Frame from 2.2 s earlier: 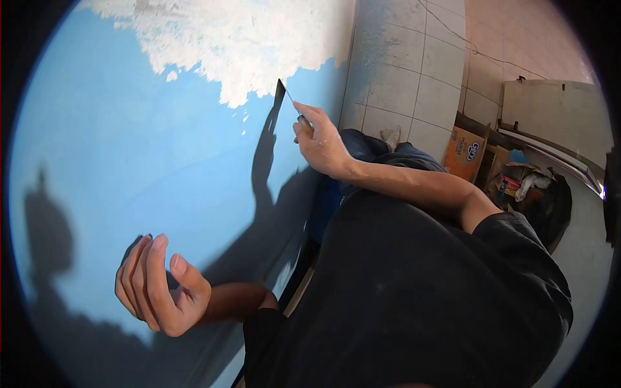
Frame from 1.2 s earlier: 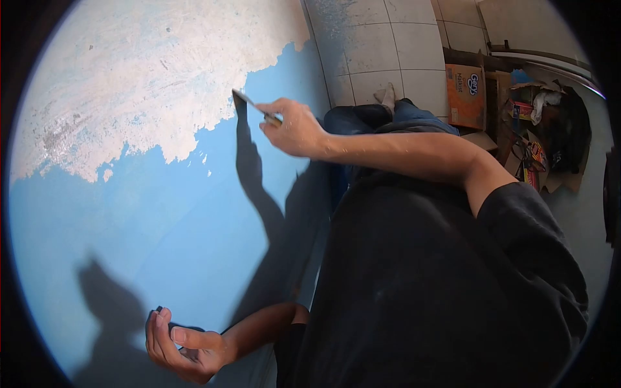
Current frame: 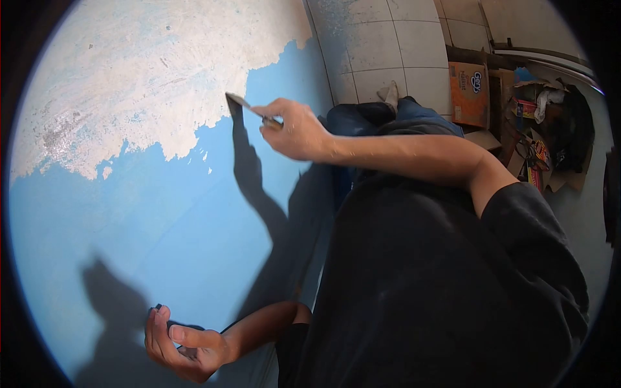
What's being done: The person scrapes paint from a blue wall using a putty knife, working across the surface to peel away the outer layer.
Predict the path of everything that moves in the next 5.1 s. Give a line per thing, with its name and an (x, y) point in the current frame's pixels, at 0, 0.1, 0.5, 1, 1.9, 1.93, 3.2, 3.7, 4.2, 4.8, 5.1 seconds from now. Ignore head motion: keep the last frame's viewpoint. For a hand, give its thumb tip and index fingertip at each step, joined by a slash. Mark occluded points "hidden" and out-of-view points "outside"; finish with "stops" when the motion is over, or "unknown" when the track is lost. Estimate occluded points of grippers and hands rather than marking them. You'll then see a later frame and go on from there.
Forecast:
metal putty knife: (253, 111) (253, 117) (250, 109) (250, 117) (251, 108) (252, 105) (261, 93) (266, 83) (267, 85) (264, 81) (262, 93)
right hand: (264, 123)/(255, 108) (265, 131)/(254, 115) (264, 130)/(250, 114) (266, 135)/(252, 119) (267, 128)/(253, 112) (266, 126)/(253, 110) (267, 102)/(264, 95) (271, 95)/(269, 90) (271, 90)/(268, 82) (274, 94)/(269, 91) (274, 102)/(268, 98)

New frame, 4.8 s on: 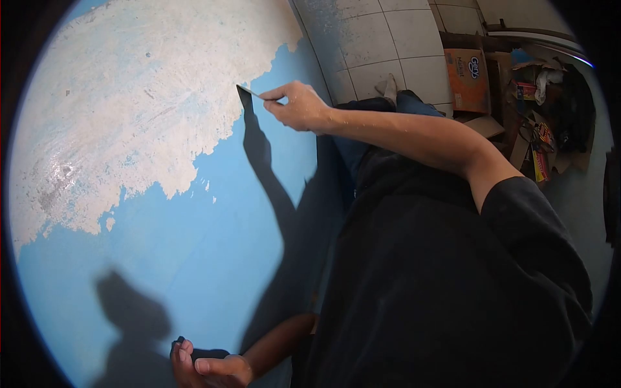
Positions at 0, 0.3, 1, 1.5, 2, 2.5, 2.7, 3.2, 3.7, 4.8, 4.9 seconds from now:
metal putty knife: (258, 96) (258, 110) (257, 105) (257, 106) (256, 108) (258, 89) (256, 101) (261, 90) (254, 93) (249, 85) (252, 98)
left hand: (193, 367)/(181, 354) (194, 367)/(179, 355) (204, 371)/(185, 361) (204, 372)/(185, 361) (203, 372)/(186, 358) (200, 370)/(185, 354) (200, 368)/(184, 352) (194, 369)/(183, 355) (191, 370)/(183, 377) (196, 370)/(186, 360) (197, 371)/(188, 364)
right hand: (270, 110)/(264, 106) (270, 118)/(264, 114) (265, 113)/(259, 109) (267, 118)/(261, 113) (266, 110)/(258, 105) (267, 100)/(261, 95) (266, 104)/(259, 98) (268, 100)/(264, 97) (268, 100)/(260, 98) (258, 105)/(253, 91) (265, 111)/(255, 96)

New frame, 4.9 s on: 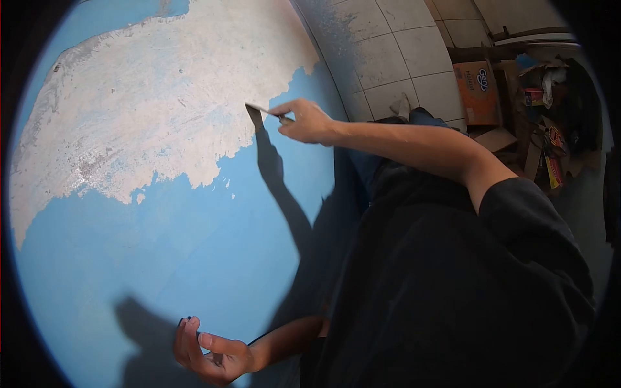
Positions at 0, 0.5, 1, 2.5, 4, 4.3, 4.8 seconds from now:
metal putty knife: (269, 113) (287, 125) (259, 146) (236, 111) (234, 123) (235, 120) (232, 136)
right hand: (280, 124)/(272, 111) (300, 141)/(286, 126) (276, 163)/(262, 143) (234, 134)/(246, 107) (235, 144)/(247, 117) (234, 142)/(249, 116) (233, 153)/(242, 122)

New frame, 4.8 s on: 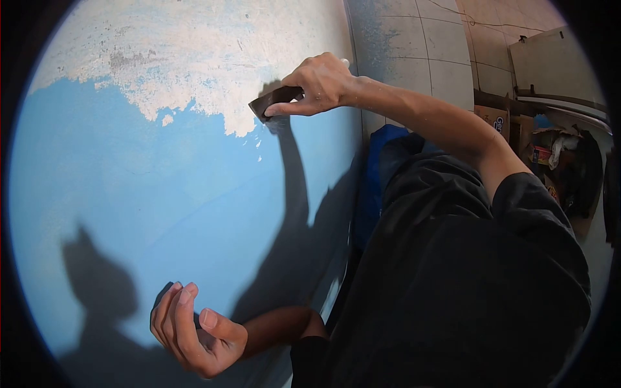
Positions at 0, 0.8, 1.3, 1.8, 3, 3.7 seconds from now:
metal putty knife: (275, 99) (270, 100) (278, 89) (262, 106) (281, 98) (301, 92)
right hand: (274, 116)/(287, 90) (267, 119)/(281, 93) (270, 111)/(292, 93) (258, 126)/(279, 101) (267, 115)/(299, 109) (285, 107)/(315, 104)

